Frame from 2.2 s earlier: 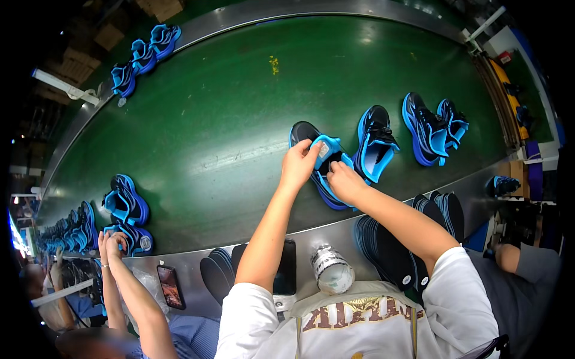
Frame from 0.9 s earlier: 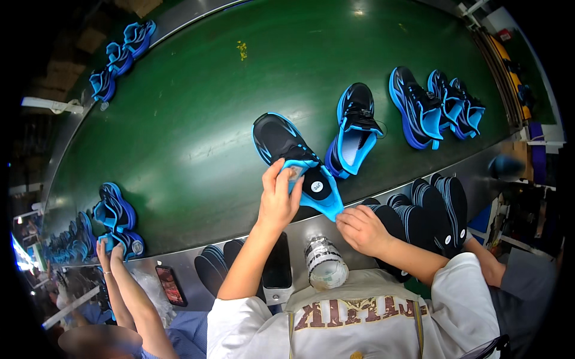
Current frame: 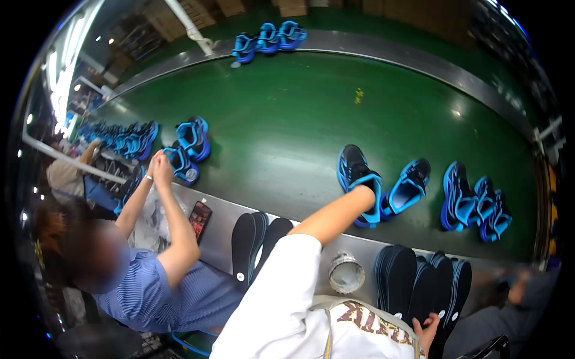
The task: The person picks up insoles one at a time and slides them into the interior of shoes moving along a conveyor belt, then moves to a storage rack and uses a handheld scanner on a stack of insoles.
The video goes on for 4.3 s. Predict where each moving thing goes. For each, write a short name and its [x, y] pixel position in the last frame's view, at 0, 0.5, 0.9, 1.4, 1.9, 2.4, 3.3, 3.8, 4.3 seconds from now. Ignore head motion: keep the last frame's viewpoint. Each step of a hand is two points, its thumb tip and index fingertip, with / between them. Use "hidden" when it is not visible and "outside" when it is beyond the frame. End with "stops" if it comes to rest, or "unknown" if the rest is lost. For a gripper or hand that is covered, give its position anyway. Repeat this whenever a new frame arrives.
black and blue sneaker: [359, 180] [348, 167] [349, 174] [349, 178] [356, 180] stops
black and blue sneaker: [406, 188] [406, 188] [406, 188] [406, 188] [406, 188] [403, 191] [409, 200] [408, 200] [404, 200]
black insole with white sticker: [426, 294] [311, 199] [289, 218] [196, 188] [196, 188] [196, 188] hidden hidden hidden
black insole with white sticker: hidden hidden hidden hidden [434, 287] [431, 293] [414, 205] [409, 205] [404, 210]
left hand: [364, 207]/[364, 200] [364, 228]/[368, 218] [279, 267]/[286, 256] [316, 212]/[326, 200] [362, 209]/[363, 208] [412, 174]/[415, 159] [415, 182]/[406, 183] [413, 185]/[411, 183] [408, 187]/[407, 183]
right hand: [415, 323]/[430, 315] [336, 196]/[333, 189] [298, 216]/[290, 206] [297, 222]/[289, 213] [425, 305]/[440, 285] [425, 318]/[438, 309] [416, 220]/[418, 218] [411, 215]/[412, 215] [408, 223]/[408, 223]

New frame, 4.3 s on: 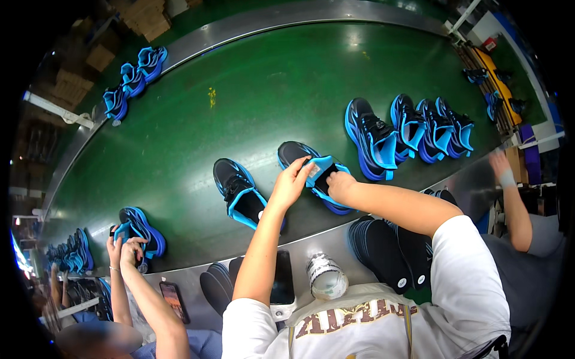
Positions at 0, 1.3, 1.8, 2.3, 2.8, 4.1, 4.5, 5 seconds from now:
black and blue sneaker: [370, 139] [370, 139] [370, 139] [370, 139] [368, 159] [364, 157] [361, 159] [357, 149]
black insole with white sticker: [325, 181] [323, 182] [329, 185] [343, 191] stops
black insole with white sticker: hidden [413, 230] [413, 230] [412, 237] [419, 181] [364, 157] [362, 158] hidden
left hand: [311, 165]/[310, 159] [309, 174]/[305, 167] [301, 172]/[299, 165] [379, 146]/[364, 115] [370, 135]/[355, 135] [363, 130]/[353, 145] [359, 133]/[353, 150] [377, 146]/[367, 139]
right hand: [335, 193]/[337, 191] [328, 218]/[317, 184] [348, 221]/[344, 199] [398, 277]/[411, 252] [439, 206]/[443, 189] [367, 171]/[366, 171] [373, 178]/[371, 173] [352, 171]/[344, 162]

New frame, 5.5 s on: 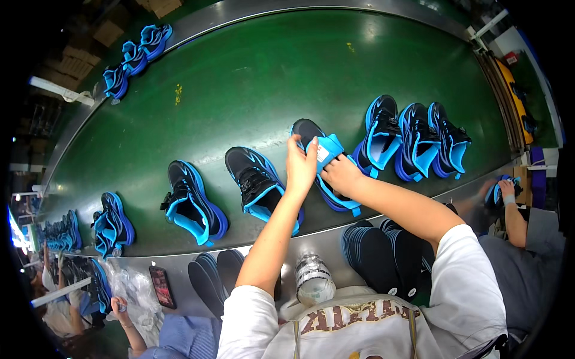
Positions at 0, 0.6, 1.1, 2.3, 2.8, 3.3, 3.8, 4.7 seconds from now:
black and blue sneaker: [379, 136] [379, 136] [379, 136] [382, 160] [380, 160] stops
black insole with white sticker: hidden hidden [417, 248] [420, 247] [411, 193] [390, 168] [382, 161] [382, 163]
left hand: [314, 140]/[301, 139] [328, 167]/[320, 156] [300, 145]/[295, 147] [392, 136]/[375, 135] [386, 135]/[367, 144] [383, 140]/[369, 148] [379, 141]/[366, 150] [376, 140]/[364, 132]
right hand: [333, 183]/[323, 171] [352, 218]/[354, 208] [386, 246]/[391, 225] [415, 276]/[425, 257] [410, 190]/[410, 193] [387, 192]/[391, 186] [379, 177]/[380, 176] [381, 184]/[378, 180]

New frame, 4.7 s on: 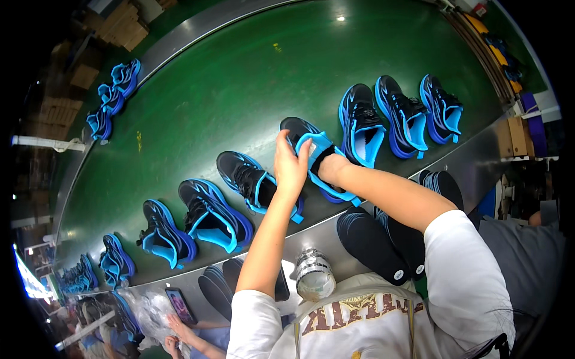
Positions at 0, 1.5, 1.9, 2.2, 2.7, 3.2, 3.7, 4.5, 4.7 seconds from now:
black and blue sneaker: [316, 159] [296, 156] stops
black and blue sneaker: [361, 126] [361, 126] [356, 144] [360, 147] [347, 133] [348, 135] [347, 137] [353, 133] [352, 139]
black insole with white sticker: [322, 162] [311, 170] stops
black insole with white sticker: [402, 238] [409, 229] [433, 185] [388, 152] [353, 138] [356, 134] [353, 137] [368, 147] [373, 155]
left hand: [306, 141]/[293, 135] [356, 130]/[348, 111] [355, 122]/[345, 114] [360, 119]/[341, 124] [345, 111]/[340, 121] [358, 121]/[349, 122] [356, 123]/[340, 116] [359, 134]/[357, 129] [364, 156]/[362, 151]
right hand: [333, 180]/[332, 176] [386, 273]/[398, 255] [436, 223]/[450, 198] [404, 174]/[406, 172] [362, 158]/[364, 148] [364, 152]/[362, 150] [360, 154]/[360, 151] [391, 177]/[393, 172] [392, 191]/[393, 185]

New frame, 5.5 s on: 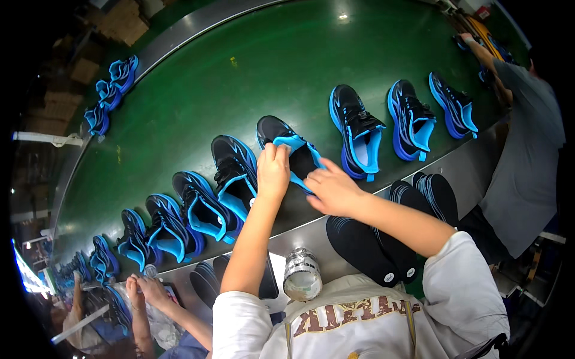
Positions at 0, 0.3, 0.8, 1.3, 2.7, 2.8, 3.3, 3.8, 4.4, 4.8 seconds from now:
black and blue sneaker: [290, 153] [288, 171] [294, 160] stops
black and blue sneaker: [356, 131] [356, 131] [356, 131] [356, 131] [366, 134] [367, 135] [366, 134] [360, 134] [363, 133] [368, 135]
black insole with white sticker: [303, 162] [311, 185] [308, 171] stops
black insole with white sticker: hidden [422, 212] [422, 212] [422, 212] [391, 149] [377, 134] [377, 135] [365, 138] [373, 142] [389, 148]
left hand: [288, 155]/[288, 149] [293, 199]/[290, 193] [316, 280]/[318, 272] [330, 270]/[323, 258] [364, 107]/[352, 117] [367, 110]/[356, 121] [366, 114]/[357, 126] [360, 117]/[353, 128] [361, 121]/[358, 109] [372, 143]/[369, 134]
right hand: [315, 203]/[310, 182] [332, 224]/[327, 213] [324, 196]/[322, 189] [362, 208]/[364, 186] [393, 149]/[394, 149] [380, 148]/[382, 147] [387, 160]/[388, 153] [372, 152]/[372, 149] [380, 166]/[388, 163] [399, 183]/[398, 175]

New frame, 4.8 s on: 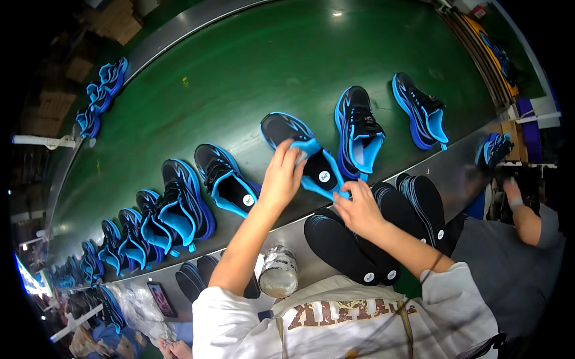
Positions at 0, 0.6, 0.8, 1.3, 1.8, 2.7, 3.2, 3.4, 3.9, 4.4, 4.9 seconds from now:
black and blue sneaker: [302, 155] [261, 151] stops
black and blue sneaker: [358, 132] [358, 132] [358, 132] [355, 134] [342, 136] [344, 138] [343, 137] [345, 135] [339, 135] [345, 134] [344, 143]
black insole with white sticker: [320, 171] [266, 162] stops
black insole with white sticker: [392, 208] [392, 208] [392, 208] [390, 150] [337, 136] [344, 144] [345, 144] [345, 145] [346, 149] [347, 153] [344, 171]
left hand: [303, 164]/[296, 156] [245, 109]/[241, 109] [315, 119]/[322, 102] [357, 115]/[349, 104] [342, 109]/[332, 124] [345, 115]/[339, 128] [348, 114]/[341, 126] [360, 119]/[347, 116] [362, 132]/[351, 119] [347, 118]/[335, 109] [343, 154]/[344, 149]
right hand: [338, 206]/[336, 197] [352, 276]/[363, 254] [355, 279]/[365, 256] [427, 188]/[429, 182] [355, 151]/[356, 149] [356, 158]/[356, 151] [365, 162]/[362, 158] [352, 153]/[341, 146] [333, 149]/[328, 145] [364, 176]/[364, 163] [377, 198]/[375, 189]

